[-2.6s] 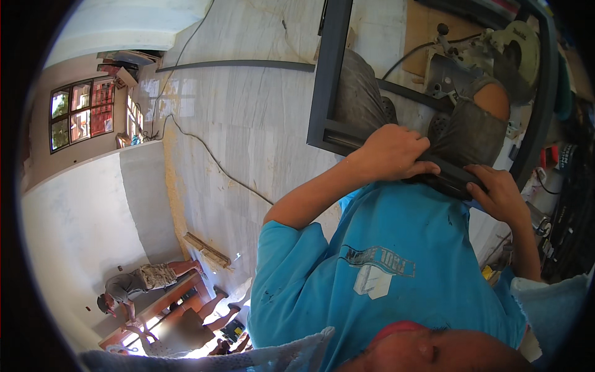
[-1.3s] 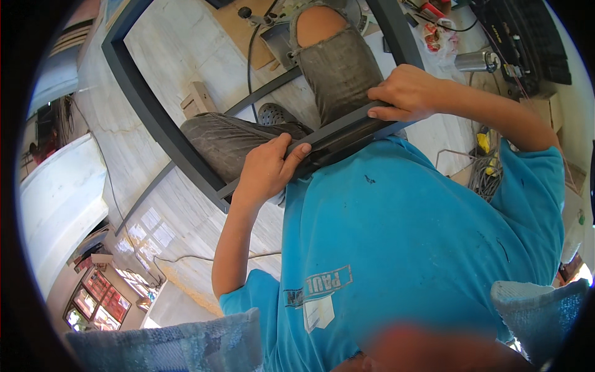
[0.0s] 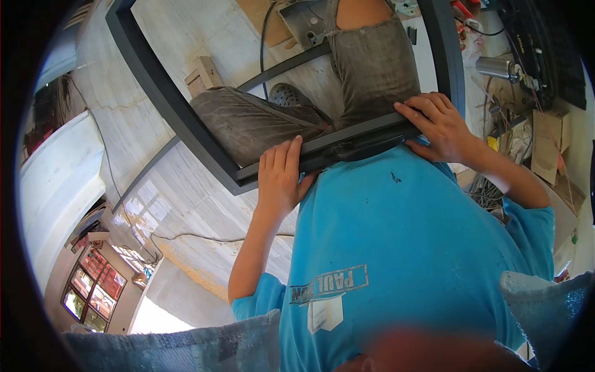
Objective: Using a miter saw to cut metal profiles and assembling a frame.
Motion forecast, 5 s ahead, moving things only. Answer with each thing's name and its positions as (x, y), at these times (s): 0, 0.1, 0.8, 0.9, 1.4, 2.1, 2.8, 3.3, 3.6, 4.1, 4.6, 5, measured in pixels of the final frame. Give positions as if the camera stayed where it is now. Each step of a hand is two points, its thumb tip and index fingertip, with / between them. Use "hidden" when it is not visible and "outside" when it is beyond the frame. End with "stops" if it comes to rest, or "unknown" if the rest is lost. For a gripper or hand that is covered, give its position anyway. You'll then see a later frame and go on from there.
dark metal window frame with handle: (288, 60) (288, 63) (289, 72) (291, 74) (303, 53) (304, 26) (278, 48) (283, 51) (284, 53) (283, 59) stops
short dark metal profile: (344, 138) (342, 140) (339, 134) (340, 134) (349, 134) (345, 98) (355, 108) (346, 116) (346, 114) (336, 119) (336, 122) (334, 125)
black and yellow utility knife: hidden hidden hidden hidden hidden hidden (459, 69) (320, 10) (290, 25) (282, 45) (285, 44) (282, 52)
left hand: (315, 167)/(299, 138) (310, 168)/(300, 140) (324, 154)/(302, 138) (324, 153)/(303, 138) (307, 165)/(295, 143) (297, 150)/(284, 127) (329, 140)/(311, 116) (336, 144)/(320, 116) (334, 144)/(319, 116) (336, 142)/(317, 116) (333, 141)/(316, 115) (337, 138)/(317, 120)
right hand: (410, 142)/(399, 108) (409, 139)/(397, 109) (397, 133)/(393, 110) (397, 133)/(393, 110) (487, 109)/(497, 88) (395, 124)/(397, 116) (476, 99)/(464, 61) (347, 30)/(304, 23) (300, 52)/(272, 27) (273, 64)/(276, 55) (275, 63)/(282, 49) (273, 72)/(285, 55)

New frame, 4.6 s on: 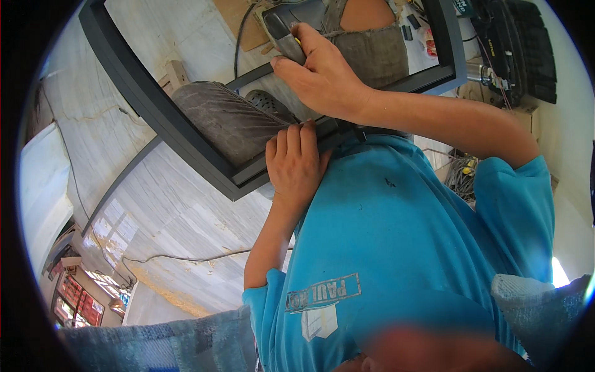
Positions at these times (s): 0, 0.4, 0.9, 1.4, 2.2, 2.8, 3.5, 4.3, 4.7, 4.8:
dark metal window frame with handle: (274, 60) (270, 61) (269, 52) (274, 42) (277, 42) (279, 43) (280, 41) (281, 43) (290, 26) (292, 13)
short dark metal profile: (330, 128) (328, 131) (335, 121) (335, 121) (333, 124) (332, 126) (333, 126) (345, 121) stops
black and yellow utility knife: (285, 42) (287, 49) (322, 11) (324, 31) (323, 31) (321, 35) (320, 37) outside outside outside
right hand: (275, 62)/(280, 47) (276, 71)/(288, 53) (301, 33)/(307, 21) (314, 49)/(317, 35) (313, 51)/(317, 31) (313, 53)/(317, 38) (311, 53)/(315, 39) (318, 15)/(323, 6) outside outside

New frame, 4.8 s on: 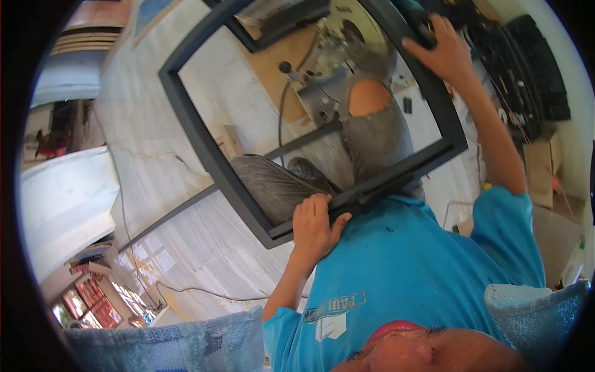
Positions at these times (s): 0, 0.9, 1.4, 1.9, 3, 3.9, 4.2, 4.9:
dark metal window frame with handle: (311, 107) (303, 84) (294, 96) (122, 31) (217, 23) (236, 25) stops
short dark metal profile: (358, 191) (159, 109) (154, 131) (43, 176) (151, 63) (134, 117) (180, 154) (276, 169)
black and yellow utility knife: (423, 31) (412, 48) (410, 42) outside outside (443, 115) hidden hidden
left hand: (350, 212)/(328, 197) (196, 140)/(170, 146) (174, 143)/(173, 141) (71, 150)/(66, 151) (176, 60)/(170, 62) (165, 107)/(157, 115) (178, 157)/(185, 140) (340, 153)/(323, 139)
right hand: (410, 38)/(426, 18) (402, 60)/(417, 39) (399, 56)/(411, 36) outside (295, 3)/outside (432, 126)/(443, 114) (403, 156)/(411, 152) (407, 138)/(391, 115)

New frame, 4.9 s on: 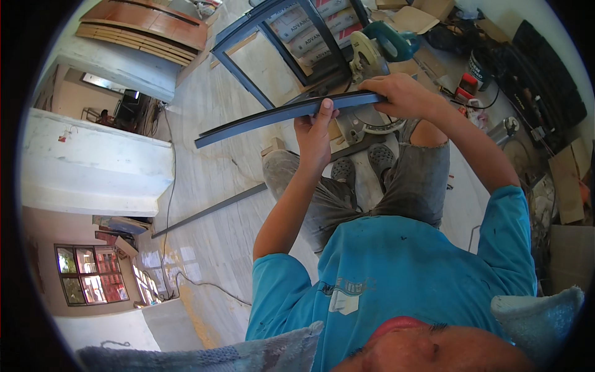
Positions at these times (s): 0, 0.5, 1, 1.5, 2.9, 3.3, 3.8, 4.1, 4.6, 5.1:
short dark metal profile: (288, 112) (362, 107) (383, 127) (371, 113) (353, 114) (365, 115) (355, 124) (330, 141) (318, 140) (324, 143)
Makita miter saw with teal handle: (374, 70) (374, 70) (374, 70) (377, 82) (369, 103) (376, 103) (382, 97) (378, 99) (380, 83) (376, 82)
left hand: (321, 100)/(316, 98) (317, 120)/(307, 110) (351, 138)/(344, 143) (355, 131)/(346, 123) (357, 119)/(357, 117) (356, 128)/(354, 127) (324, 136)/(322, 144) (304, 144)/(301, 151) (303, 147)/(292, 147) (309, 149)/(298, 147)
right hand: (379, 106)/(363, 89) (429, 102)/(419, 93) (432, 120)/(428, 109) (428, 46)/(429, 47) (403, 54)/(403, 60) (397, 48)/(401, 56) (384, 39)/(391, 24) (386, 39)/(391, 26) (393, 40)/(398, 26) (394, 41)/(399, 29)

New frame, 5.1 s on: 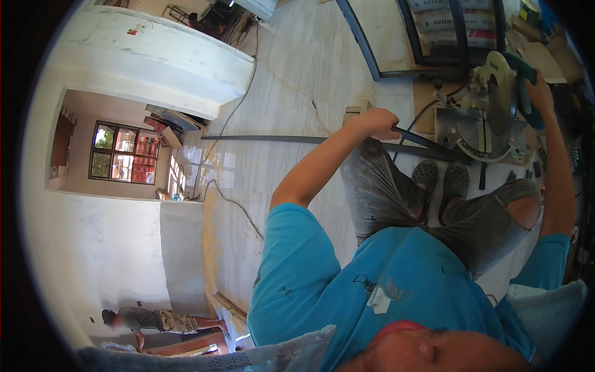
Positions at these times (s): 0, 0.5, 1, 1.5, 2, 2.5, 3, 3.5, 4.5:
short dark metal profile: (416, 139) (421, 140) (408, 127) (414, 124) (424, 129) (463, 129) (467, 127) (444, 117) (435, 115)
Makita miter saw with teal handle: (491, 104) (494, 105) (495, 113) (491, 113) (493, 117) (493, 111) (489, 114) (474, 125) (472, 133)
left hand: (400, 137)/(389, 129) (404, 139)/(392, 131) (379, 127)/(364, 118) (369, 123)/(351, 116) (385, 123)/(374, 119) (437, 134)/(437, 131) (451, 134)/(452, 131) (452, 131)/(454, 124) (453, 127)/(453, 124)
right hand: (528, 77)/(535, 67) (528, 80)/(537, 69) (526, 82)/(537, 77) (526, 82)/(537, 76) (527, 83)/(536, 77) (530, 78)/(536, 78) (536, 67)/(530, 80) (535, 72)/(528, 82) (540, 94)/(528, 105)

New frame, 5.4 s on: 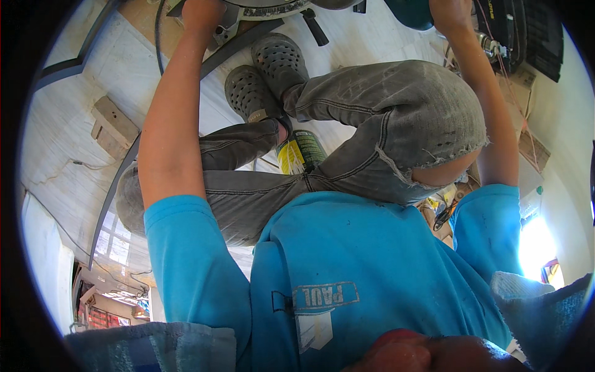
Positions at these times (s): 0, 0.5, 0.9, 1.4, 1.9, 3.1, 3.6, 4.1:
short dark metal profile: (177, 9) (180, 6) (206, 28) (188, 147) (207, 275) (294, 236) (358, 229) outside
Makita miter saw with teal handle: (270, 7) (263, 7) outside outside outside stops
left hand: outside (212, 3)/(210, 2) (172, 65)/(170, 64) (135, 243)/(131, 237) (197, 313)/(175, 314) (287, 262)/(252, 266) (300, 254)/(272, 261) (219, 277)/(175, 257)

